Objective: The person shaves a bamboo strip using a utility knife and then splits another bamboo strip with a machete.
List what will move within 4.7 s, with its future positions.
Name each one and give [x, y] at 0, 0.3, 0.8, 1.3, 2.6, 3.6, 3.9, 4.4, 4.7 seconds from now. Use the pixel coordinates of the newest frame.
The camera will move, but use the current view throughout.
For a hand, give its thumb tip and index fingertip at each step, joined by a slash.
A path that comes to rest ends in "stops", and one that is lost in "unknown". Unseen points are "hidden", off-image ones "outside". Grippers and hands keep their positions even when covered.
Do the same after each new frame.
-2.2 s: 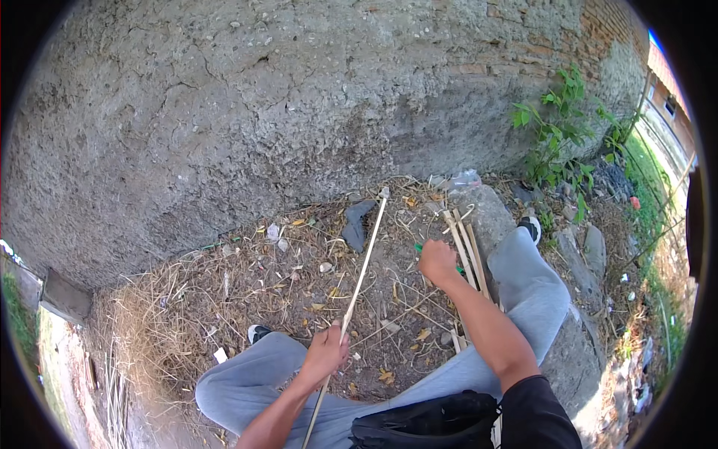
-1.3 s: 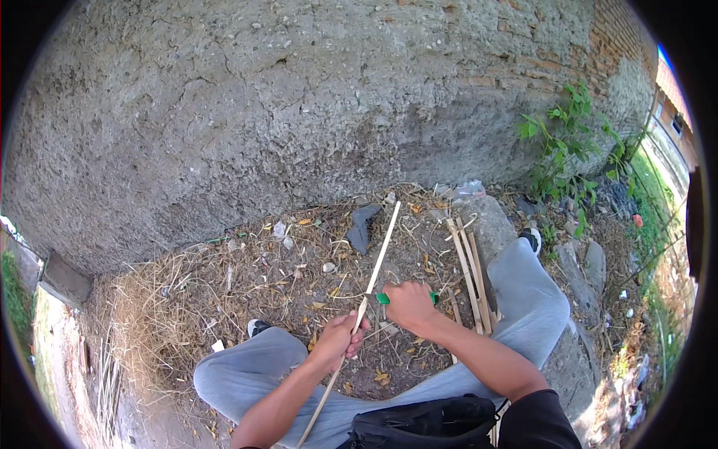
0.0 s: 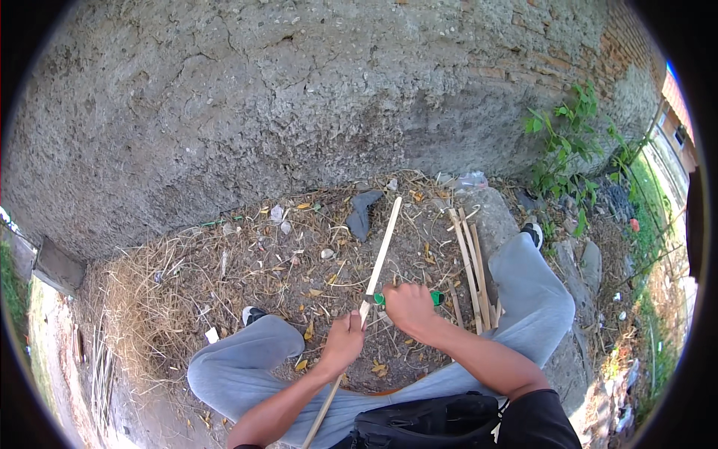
long bamboo strip: [365, 309] [365, 313] [372, 336] [357, 313] [360, 319] [364, 311] [377, 331] [357, 315] [363, 302]
green utility knife: [406, 299] [406, 287] [441, 256] [421, 259] [443, 248] [409, 284] [440, 257] [426, 254] [409, 286]
left hand: [356, 312]/[364, 330] [359, 316]/[364, 333] [364, 339]/[367, 362] [353, 324]/[354, 335] [359, 328]/[357, 339] [362, 325]/[361, 336] [370, 346]/[369, 359] [356, 321]/[354, 336] [361, 307]/[361, 331]
right hand: [392, 299]/[391, 300] [395, 288]/[397, 289] [428, 253]/[428, 254] [412, 262]/[413, 256] [436, 249]/[440, 249] [397, 283]/[398, 283] [432, 254]/[432, 254] [415, 260]/[418, 255] [397, 287]/[395, 285]

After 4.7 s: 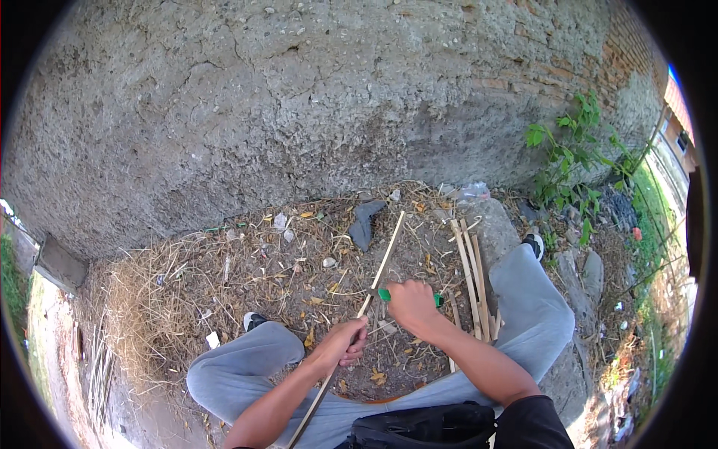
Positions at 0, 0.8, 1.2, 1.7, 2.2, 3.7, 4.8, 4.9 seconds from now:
long bamboo strip: [362, 311] [377, 351] [360, 320] [361, 319] [361, 319] [355, 339] [365, 343] [372, 344]
green utility knife: [408, 296] [453, 268] [424, 264] [412, 293] [406, 300] [438, 266] [422, 279] [438, 269]
left hand: [361, 315]/[360, 339] [372, 377]/[366, 375] [365, 332]/[360, 333] [355, 322]/[358, 323] [352, 318]/[357, 326] [349, 332]/[354, 354] [357, 343]/[359, 357] [361, 345]/[363, 359]
right hand: [397, 297]/[395, 294] [444, 265]/[444, 264] [415, 267]/[418, 267] [402, 292]/[400, 286] [392, 304]/[390, 301] [440, 268]/[441, 267] [408, 281]/[409, 282] [423, 268]/[424, 270]

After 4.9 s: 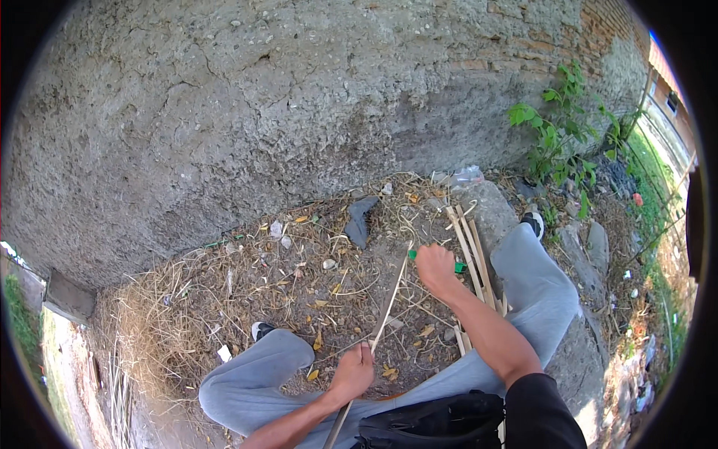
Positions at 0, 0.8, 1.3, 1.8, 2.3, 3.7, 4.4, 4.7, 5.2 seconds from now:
long bamboo strip: [375, 342] [350, 329] [348, 328] [363, 331] [373, 336] [365, 333] [372, 327] [376, 325] [378, 325]
green utility knife: [434, 260] [420, 262] [436, 270] [431, 279] [445, 265] [430, 283] [430, 276] stops
left hand: [363, 345]/[367, 358] [356, 335]/[346, 338] [357, 336]/[344, 337] [370, 342]/[357, 340] [378, 348]/[368, 347] [371, 345]/[362, 343] [370, 348]/[367, 313] [372, 348]/[378, 313] [376, 349]/[372, 317]
right hand: [420, 261]/[421, 262] [412, 269]/[417, 264] [413, 269]/[431, 268] [416, 283]/[414, 267] [426, 273]/[419, 255] [415, 251]/[415, 254] [413, 251]/[409, 240] [410, 254]/[410, 242] [409, 257]/[406, 240]

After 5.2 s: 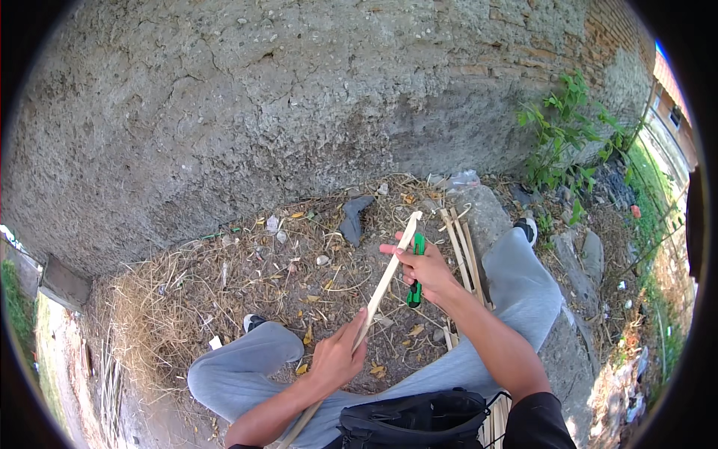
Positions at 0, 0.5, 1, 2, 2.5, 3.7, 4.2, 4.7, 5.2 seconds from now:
long bamboo strip: [367, 319] [363, 318] [362, 319] [360, 316] [362, 341] [355, 319] [344, 309] [351, 310] [354, 313]
green utility knife: [417, 272] [419, 270] [421, 268] [398, 294] [426, 263] [396, 287] [421, 254] [416, 264] [410, 265]
left hand: [364, 342]/[360, 310] [371, 343]/[370, 331] [371, 338]/[364, 334] [372, 332]/[361, 333] [363, 363]/[358, 356] [359, 344]/[352, 337] [355, 323]/[345, 326] [355, 315]/[350, 319] [352, 313]/[352, 319]
right hand: [399, 253]/[397, 236] [397, 250]/[389, 240] [394, 254]/[392, 246] [387, 296]/[391, 297] [411, 263]/[413, 266] [388, 284]/[391, 286] [414, 258]/[419, 257] [400, 268]/[410, 270] [395, 270]/[402, 270]

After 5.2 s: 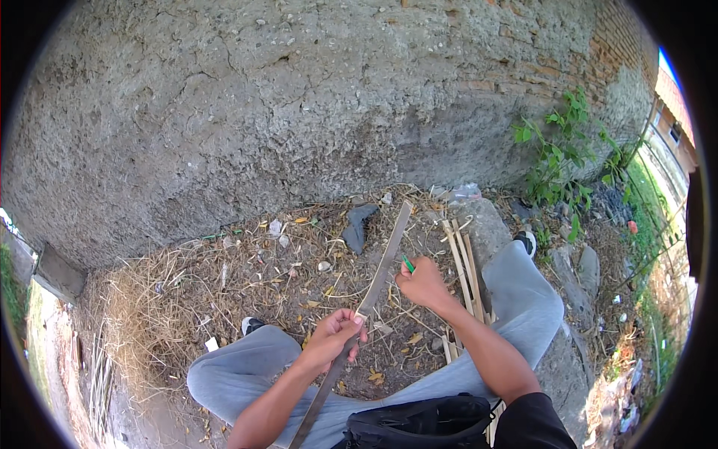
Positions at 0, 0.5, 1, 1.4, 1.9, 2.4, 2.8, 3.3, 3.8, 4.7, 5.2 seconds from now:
long bamboo strip: [360, 318] [361, 317] [361, 317] [362, 317] [362, 320] [364, 320] [364, 322] [361, 313] [363, 315] [362, 323] [383, 343]
green utility knife: [415, 273] [414, 273] [414, 274] [413, 275] [411, 278] [408, 284] [406, 293] [401, 294] [403, 291] [402, 289] [458, 257]
left hand: [359, 318]/[358, 324] [356, 317]/[359, 324] [357, 318]/[359, 324] [358, 319]/[359, 322] [366, 329]/[360, 321] [377, 338]/[365, 325] [384, 343]/[373, 336] [354, 311]/[368, 324] [358, 307]/[372, 323] [368, 330]/[359, 336] [376, 357]/[366, 363]
right hand: [401, 278]/[407, 278] [400, 277]/[407, 279] [399, 277]/[406, 279] [398, 279]/[408, 281] [394, 281]/[405, 285] [395, 285]/[400, 288] [394, 298]/[393, 295] [389, 299]/[388, 296] [391, 293]/[390, 292] [391, 289]/[395, 291] [446, 254]/[446, 256]

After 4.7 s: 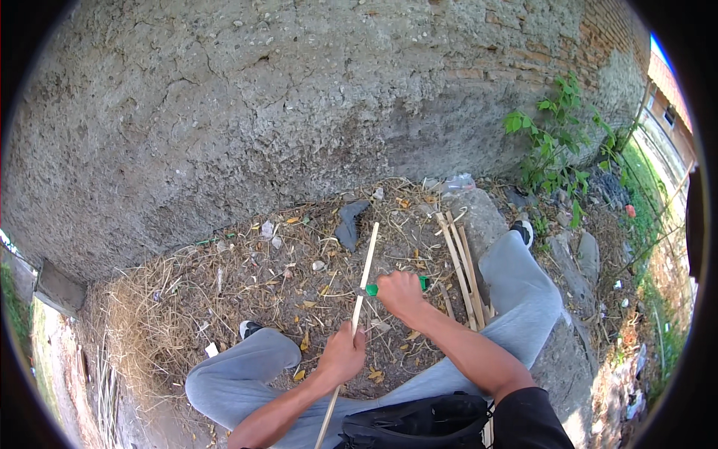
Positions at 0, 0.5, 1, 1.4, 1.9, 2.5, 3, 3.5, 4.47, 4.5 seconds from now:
long bamboo strip: [355, 323] [377, 343] [340, 319] [346, 322] [350, 325] [349, 323] [341, 325] [349, 327] [336, 323] [334, 324]
green utility knife: [395, 286] [452, 251] [405, 264] [397, 290] [395, 294] [445, 259] [396, 277] [393, 293] [396, 276] [395, 276]
left hand: [361, 331]/[352, 337] [371, 358]/[361, 364] [348, 330]/[342, 338] [354, 329]/[348, 341] [356, 336]/[348, 343] [356, 348]/[345, 350] [337, 317]/[343, 327] [345, 326]/[350, 341] [332, 312]/[341, 327] [332, 313]/[341, 326]
right hand: [384, 287]/[387, 289] [439, 248]/[439, 250] [398, 268]/[398, 264] [387, 294]/[385, 288] [383, 294]/[386, 296] [437, 256]/[437, 255] [385, 278]/[386, 276] [378, 292]/[381, 294] [391, 280]/[393, 276] [390, 281]/[391, 277]

